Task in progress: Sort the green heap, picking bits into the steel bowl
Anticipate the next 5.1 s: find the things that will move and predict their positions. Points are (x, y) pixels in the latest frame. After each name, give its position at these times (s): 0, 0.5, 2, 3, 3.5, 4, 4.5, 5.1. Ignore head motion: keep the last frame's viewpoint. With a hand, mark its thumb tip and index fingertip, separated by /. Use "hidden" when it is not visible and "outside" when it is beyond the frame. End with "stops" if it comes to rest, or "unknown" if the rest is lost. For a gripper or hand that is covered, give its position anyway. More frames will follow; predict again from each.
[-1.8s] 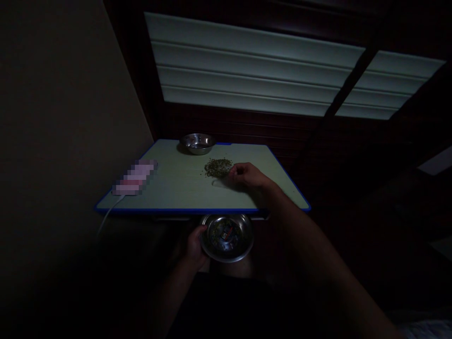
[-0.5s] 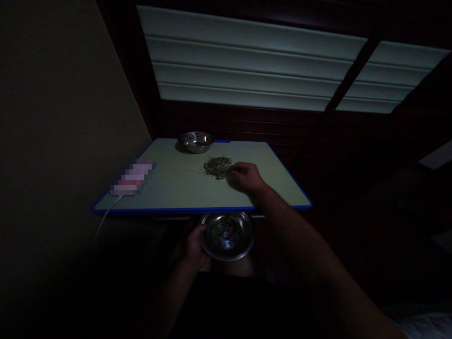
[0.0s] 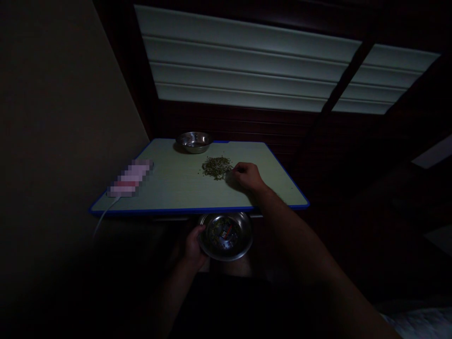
clear plastic scraper: (229, 175) (226, 173) (225, 177) (220, 180) (220, 177) (218, 178) (226, 170) (225, 171)
right hand: (233, 173)/(231, 174) (232, 173)/(229, 174) (230, 176)/(228, 176) (224, 180)/(223, 177) (227, 178)/(223, 175) (224, 179)/(221, 175) (232, 171)/(229, 171) (231, 172)/(228, 172)

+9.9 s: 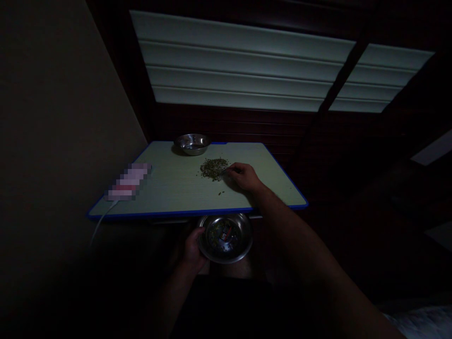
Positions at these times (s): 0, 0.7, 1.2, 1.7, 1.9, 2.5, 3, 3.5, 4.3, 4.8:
clear plastic scraper: (222, 172) (224, 171) (224, 172) (223, 172) (223, 173) (224, 174) (221, 176) (220, 182) (223, 171) (223, 174)

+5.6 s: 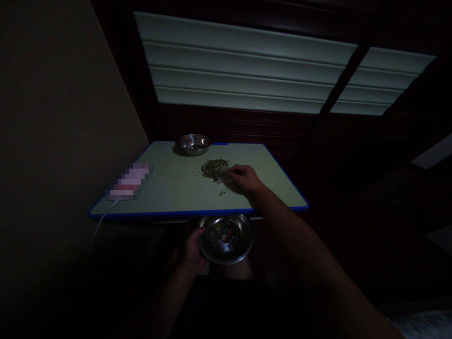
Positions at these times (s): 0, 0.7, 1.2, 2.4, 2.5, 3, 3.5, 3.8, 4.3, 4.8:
right hand: (227, 174)/(226, 175) (226, 177)/(227, 178) (227, 174)/(225, 175) (226, 174)/(223, 174) (226, 174)/(223, 174) (227, 174)/(224, 174) (225, 175)/(223, 176) (225, 175)/(223, 175) (224, 175)/(221, 174) (221, 176)/(217, 175)

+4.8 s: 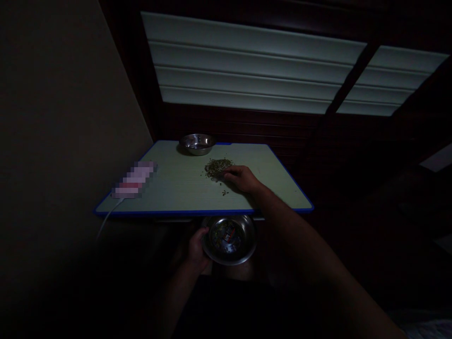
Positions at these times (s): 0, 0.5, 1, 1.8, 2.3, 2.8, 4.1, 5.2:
clear plastic scraper: (220, 175) (219, 182) (221, 188) (227, 186) (222, 198) (223, 202) (231, 175) (231, 175)
small cluster of green bits: (225, 193) (225, 193) (224, 193) (227, 198) (225, 206) hidden hidden hidden
right hand: (224, 176)/(220, 175) (224, 179)/(223, 180) (225, 186)/(225, 185) (233, 188)/(235, 186) (228, 198)/(226, 193) (229, 202)/(225, 197) (237, 175)/(235, 175) (235, 175)/(233, 175)

